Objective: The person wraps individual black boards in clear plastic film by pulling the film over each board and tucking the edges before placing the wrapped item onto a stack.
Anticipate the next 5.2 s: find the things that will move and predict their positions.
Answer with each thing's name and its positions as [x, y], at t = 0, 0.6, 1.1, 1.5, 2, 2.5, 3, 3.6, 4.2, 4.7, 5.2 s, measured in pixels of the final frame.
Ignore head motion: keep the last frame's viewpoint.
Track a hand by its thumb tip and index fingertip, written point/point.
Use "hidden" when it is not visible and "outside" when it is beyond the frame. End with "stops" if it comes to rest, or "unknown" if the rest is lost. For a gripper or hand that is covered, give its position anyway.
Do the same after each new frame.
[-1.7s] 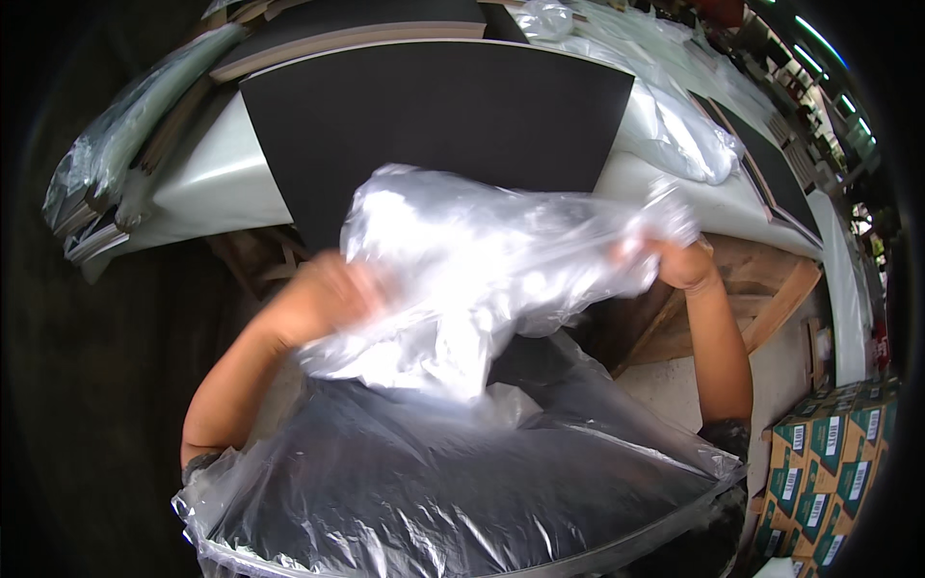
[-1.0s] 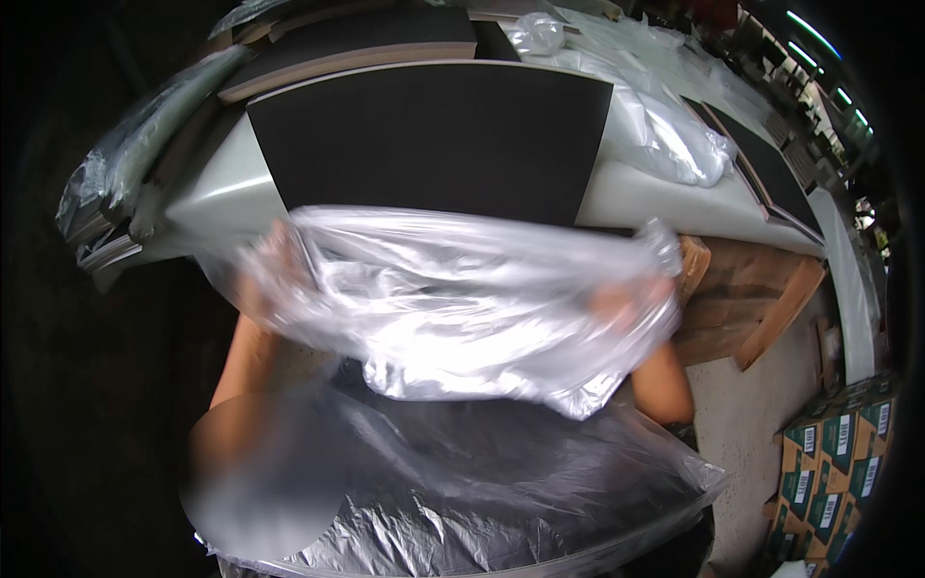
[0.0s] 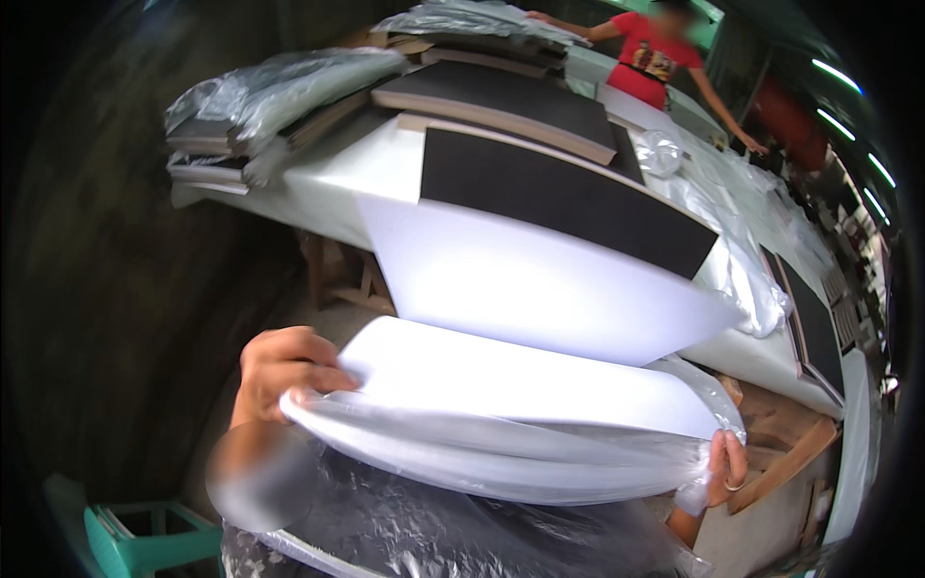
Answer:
black and white board: [520, 397] [516, 327] [530, 338] [497, 499] stops
black and white board: [528, 282] [528, 282] [528, 282] [528, 282] [528, 282] [528, 282] [528, 282] [528, 282] [528, 282] [528, 282] [558, 283]
clear plastic bag: [499, 455] [502, 329] [521, 345] [488, 500] stops
clear plastic bag: hidden hidden hidden hidden hidden hidden hidden [557, 401] [573, 374] [556, 377] [589, 208]
bunch of clear plastic bags: [708, 397] [555, 420] [744, 396] [691, 312] [626, 336] [622, 333] [621, 336] [677, 313] [729, 307] [661, 421] [626, 358]
left hand: [336, 382]/[335, 370] [386, 357]/[394, 361] [359, 245]/[433, 262] [493, 440]/[533, 418] [518, 319]/[525, 324] [523, 339]/[519, 342] [526, 350]/[516, 351] [514, 429]/[501, 433] [437, 308]/[455, 326] [368, 398]/[400, 393] [409, 155]/[433, 120]
right hand: [716, 451]/[723, 431] [582, 424]/[578, 420] [864, 359]/[873, 352] [657, 239]/[607, 223] [569, 322]/[541, 303] [550, 339]/[545, 326] [548, 345]/[542, 330] [600, 362]/[584, 353] [694, 361]/[688, 340] [685, 370]/[677, 357] [729, 250]/[731, 236]

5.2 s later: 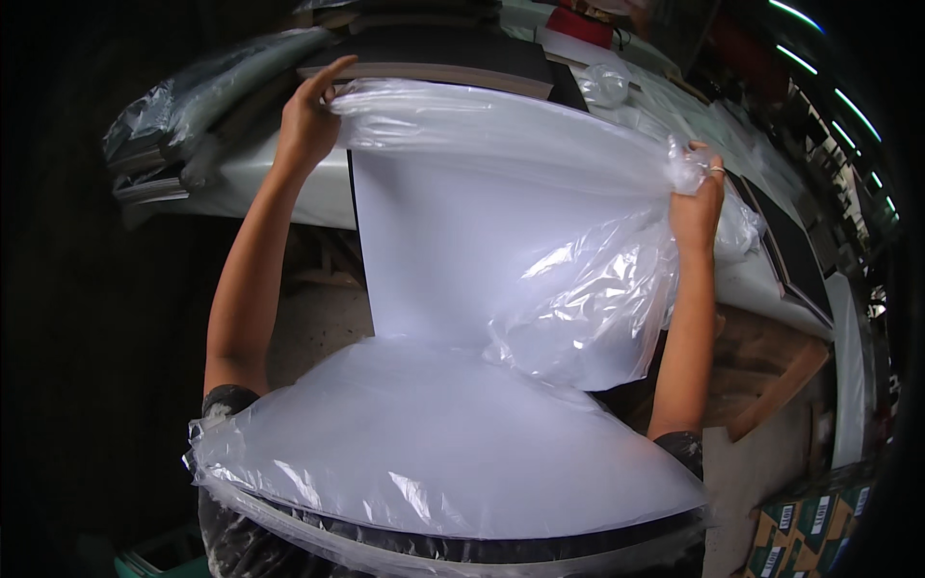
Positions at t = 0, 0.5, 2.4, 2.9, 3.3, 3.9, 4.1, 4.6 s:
black and white board: [499, 224] [509, 267] [451, 468] stops
clear plastic bag: [506, 133] [529, 241] [446, 478] stops
bunch of clear plastic bags: [593, 296] [618, 348] [478, 236] [449, 324] [462, 336] [464, 342] [471, 349] [467, 341]
left hand: [333, 122]/[351, 83] [298, 220]/[308, 223] [462, 263]/[463, 263] [462, 271]/[457, 292] [471, 278]/[472, 289] [464, 284]/[471, 288] [486, 307]/[479, 299] [472, 277]/[469, 297]
right hand: [689, 174]/[690, 159] [720, 236]/[718, 218] [503, 270]/[493, 247] [499, 279]/[491, 264] [503, 279]/[500, 270] [509, 292]/[505, 279] [510, 292]/[506, 283] [518, 286]/[502, 280]

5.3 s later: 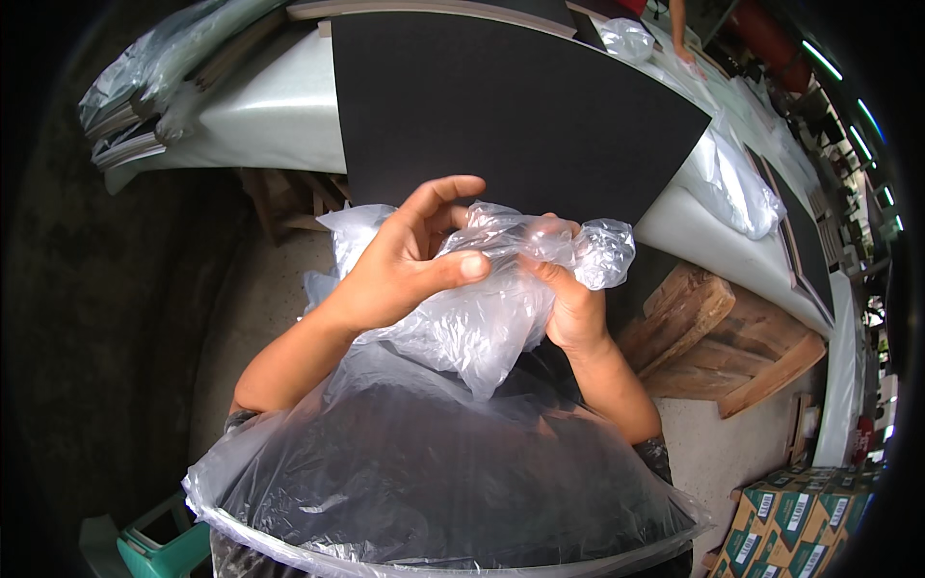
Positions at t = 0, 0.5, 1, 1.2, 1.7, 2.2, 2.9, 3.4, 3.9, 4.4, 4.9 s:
clear plastic bag: hidden hidden hidden hidden hidden [520, 305] [502, 225] [468, 176] [526, 232] [549, 259] [571, 255]
bunch of clear plastic bags: [470, 311] [471, 295] [477, 296] [471, 311] [477, 300] [424, 259] [484, 311] [512, 290] [515, 334] [562, 302] [534, 323]
left hand: [489, 253]/[493, 223] [482, 231]/[474, 204] [474, 228]/[460, 255] [473, 221]/[467, 252] [478, 231]/[473, 259] [476, 295]/[474, 307] [476, 144]/[474, 130] [291, 141]/[344, 138] [351, 247]/[390, 232] [356, 282]/[378, 274] [311, 215]/[367, 216]
right hand: [530, 256]/[537, 233] [513, 262]/[516, 246] [519, 252]/[505, 226] [507, 254]/[496, 237] [537, 249]/[514, 239] [592, 240]/[601, 238] [599, 253]/[585, 248] [673, 240]/[652, 243] [690, 266]/[669, 219] [723, 232]/[705, 187] [770, 276]/[765, 239]

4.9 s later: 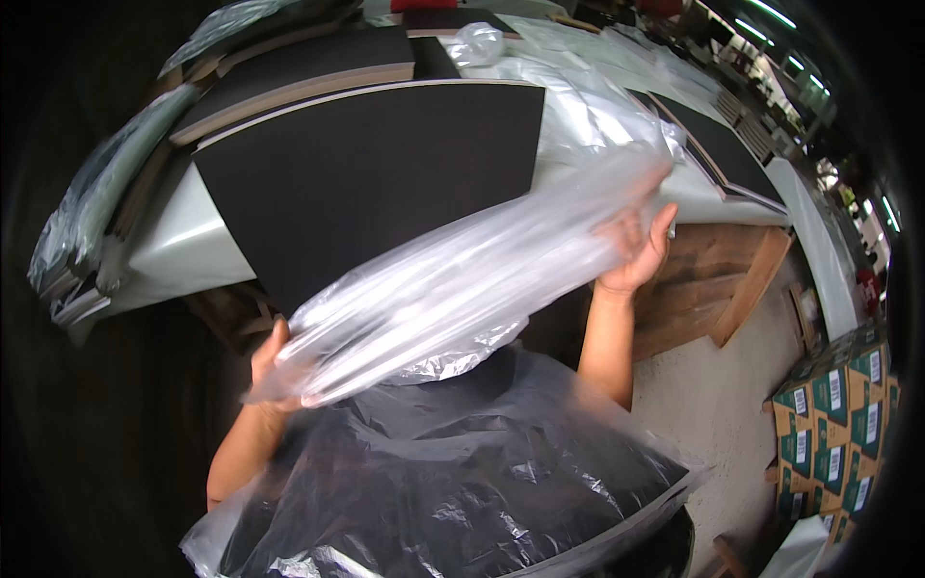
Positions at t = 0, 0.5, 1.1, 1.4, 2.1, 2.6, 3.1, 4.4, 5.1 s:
black and white board: [383, 195] [370, 226] [393, 339] [400, 294] [444, 425] [415, 487] stops
clear plastic bag: [462, 282] [351, 133] [390, 335] [384, 295] [430, 436] [412, 499] stops
bunch of clear plastic bags: [455, 354] [499, 275] [537, 358] [506, 347] [570, 311] [504, 152] [405, 200] [410, 302] [498, 280]
left hand: [241, 326]/[285, 312] [194, 193]/[203, 135] [196, 448]/[198, 425] [212, 337]/[234, 319] [333, 375]/[333, 374] [434, 328]/[428, 287] [398, 306]/[396, 280] [380, 326]/[373, 264] [354, 287]/[355, 277]
right hand: [676, 212]/[655, 179] [596, 117]/[586, 86] [656, 224]/[650, 201] [594, 257]/[589, 253] [630, 290]/[640, 278] [423, 195]/[375, 190] [400, 274]/[384, 270] [437, 264]/[423, 245] [678, 170]/[671, 168]

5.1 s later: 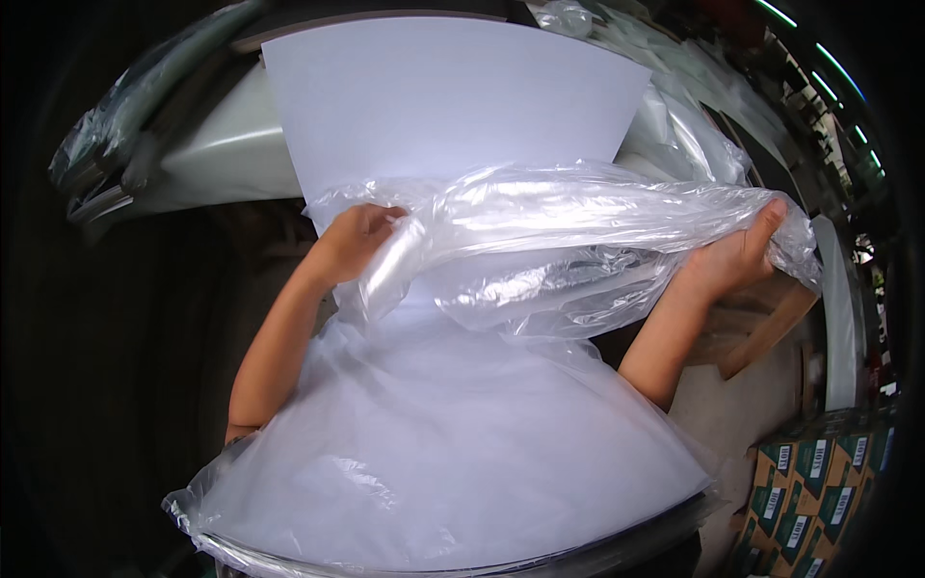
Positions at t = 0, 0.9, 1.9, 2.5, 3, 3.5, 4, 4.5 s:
bunch of clear plastic bags: [564, 246] [456, 286] [460, 286] [444, 246] [442, 222] [457, 242] [462, 247] [454, 248]
left hand: [403, 222]/[404, 212] [436, 211]/[431, 201] [453, 235]/[450, 250] [437, 185]/[444, 200] [438, 152]/[445, 178] [450, 170]/[446, 191] [464, 188]/[458, 188] [453, 174]/[447, 180]
right hand: [756, 188]/[749, 184] [496, 216]/[493, 217] [529, 214]/[520, 204] [491, 187]/[486, 181] [482, 169]/[472, 166] [491, 180]/[480, 175] [517, 163]/[504, 163] [515, 157]/[490, 166]

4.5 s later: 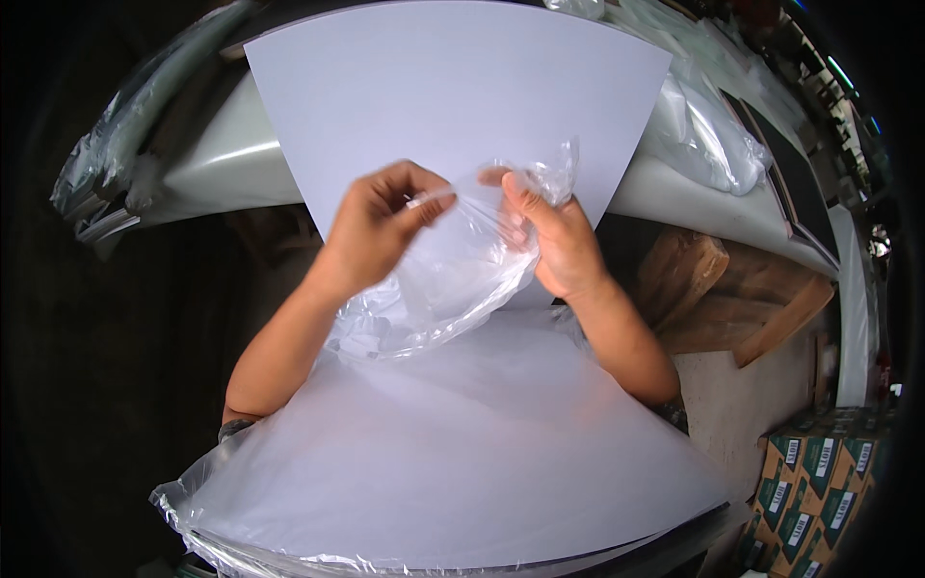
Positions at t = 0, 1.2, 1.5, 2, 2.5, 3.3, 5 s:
bunch of clear plastic bags: [455, 275] [466, 295] [467, 284] [460, 294] [464, 301] [470, 289] [526, 264]
left hand: [451, 198]/[446, 202] [485, 252]/[465, 255] [472, 234]/[458, 241] [447, 200]/[448, 222] [484, 258]/[477, 230] [475, 233]/[474, 242] [336, 274]/[348, 260]
right hand: [515, 178]/[490, 186] [501, 216]/[506, 225] [499, 217]/[496, 227] [543, 192]/[521, 231] [511, 216]/[493, 228] [511, 219]/[500, 232] [686, 183]/[668, 189]

